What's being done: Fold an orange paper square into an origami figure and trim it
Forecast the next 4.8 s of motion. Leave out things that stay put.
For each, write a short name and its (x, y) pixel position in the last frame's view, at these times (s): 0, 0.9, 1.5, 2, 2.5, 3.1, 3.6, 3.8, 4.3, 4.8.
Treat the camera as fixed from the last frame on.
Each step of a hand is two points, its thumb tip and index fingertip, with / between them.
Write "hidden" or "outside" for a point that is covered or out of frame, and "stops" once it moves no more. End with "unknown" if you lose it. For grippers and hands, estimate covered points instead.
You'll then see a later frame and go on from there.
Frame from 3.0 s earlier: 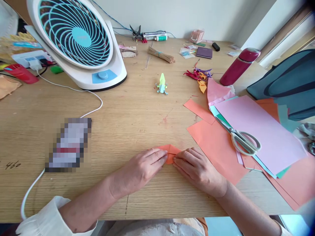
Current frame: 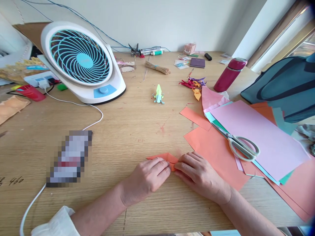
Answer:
left hand: (167, 170)/(172, 169) (164, 172)/(170, 170) (164, 171)/(167, 172) (164, 171)/(167, 172) (164, 171)/(168, 173) (166, 169)/(169, 169) (166, 168)/(169, 170) (166, 166)/(168, 170) (169, 164)/(169, 169) (170, 165)/(169, 169)
right hand: (177, 170)/(176, 171) (181, 170)/(177, 171) (183, 170)/(180, 175) (183, 170)/(180, 175) (184, 171)/(181, 177) (179, 170)/(178, 174) (179, 168)/(178, 173) (182, 167)/(180, 172) (187, 166)/(187, 171) (185, 166)/(185, 170)

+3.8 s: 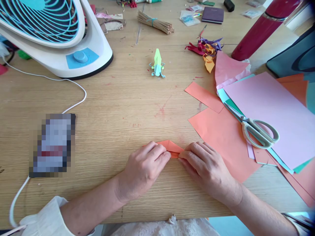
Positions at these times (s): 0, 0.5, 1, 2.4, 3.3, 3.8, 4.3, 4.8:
left hand: (165, 156)/(168, 159) (169, 153)/(169, 159) (171, 153)/(169, 159) (165, 149)/(164, 158) (165, 151)/(163, 157) (165, 150)/(168, 157) (161, 168)/(171, 159) (160, 172)/(174, 158)
right hand: (184, 157)/(182, 161) (191, 155)/(190, 160) (188, 155)/(188, 160) (186, 154)/(189, 160) (186, 155)/(189, 159) (188, 155)/(191, 159) (189, 155)/(191, 159) (194, 157)/(195, 160)

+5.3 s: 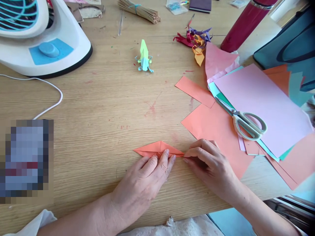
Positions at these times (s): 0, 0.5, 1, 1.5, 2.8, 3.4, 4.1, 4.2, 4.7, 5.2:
left hand: (162, 175)/(173, 158) (169, 174)/(175, 157) (164, 175)/(176, 158) (171, 172)/(179, 154) (171, 178)/(177, 155) (169, 181)/(171, 155) (173, 188)/(173, 153) (173, 188)/(174, 153) (172, 185)/(174, 154) (171, 184)/(174, 153)
right hand: (189, 156)/(187, 159) (184, 155)/(185, 159) (187, 155)/(187, 160) (198, 165)/(186, 162) (195, 172)/(182, 161) (193, 169)/(180, 158) (186, 175)/(178, 155) (186, 174)/(178, 155) (190, 175)/(182, 156) (191, 173)/(183, 156)

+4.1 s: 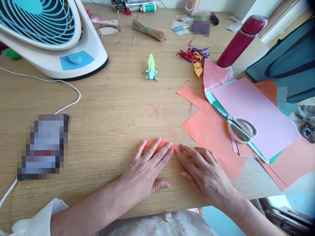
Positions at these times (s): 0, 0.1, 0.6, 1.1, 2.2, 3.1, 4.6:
left hand: (171, 182)/(173, 150) (171, 182)/(173, 150) (170, 180)/(173, 151) (170, 179)/(174, 151) (174, 181)/(175, 150) (160, 147)/(157, 152) (146, 160)/(155, 151)
right hand: (184, 170)/(177, 152) (183, 169)/(177, 151) (187, 170)/(181, 152) (188, 168)/(182, 152) (178, 170)/(172, 155) (177, 168)/(170, 153) (166, 166)/(162, 149)

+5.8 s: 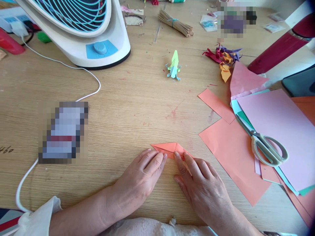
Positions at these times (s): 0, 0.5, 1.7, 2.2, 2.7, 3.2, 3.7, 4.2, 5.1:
left hand: (156, 171)/(165, 158) (161, 168)/(172, 155) (165, 172)/(171, 162) (162, 174)/(172, 157) (161, 173)/(173, 158) (163, 173)/(175, 157) (165, 173)/(176, 158) (168, 172)/(178, 157) (169, 173)/(179, 157)
right hand: (178, 174)/(176, 155) (185, 175)/(179, 158) (186, 176)/(177, 167) (192, 177)/(179, 161) (186, 175)/(177, 163) (184, 175)/(177, 160) (185, 175)/(181, 156) (185, 175)/(181, 157) (192, 177)/(192, 157)

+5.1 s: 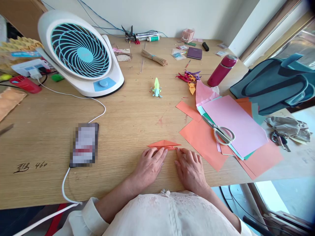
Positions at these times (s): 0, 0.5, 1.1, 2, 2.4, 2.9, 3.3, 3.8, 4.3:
folded orange origami paper: (164, 145) (164, 147) (162, 150) (161, 149) (162, 149) (168, 145) (168, 145) (176, 151) (177, 152)
left hand: (162, 161)/(168, 150) (161, 164)/(167, 153) (159, 166)/(166, 158) (151, 164)/(158, 156) (153, 160)/(159, 155) (165, 156)/(168, 147) (166, 150)/(170, 140) (169, 154)/(174, 151) (174, 152)/(174, 153)
right hand: (178, 161)/(176, 148) (180, 161)/(178, 151) (174, 166)/(163, 158) (172, 162)/(160, 154) (172, 161)/(161, 154) (175, 157)/(171, 148) (179, 155)/(174, 157) (181, 149)/(179, 146) (183, 149)/(182, 152)

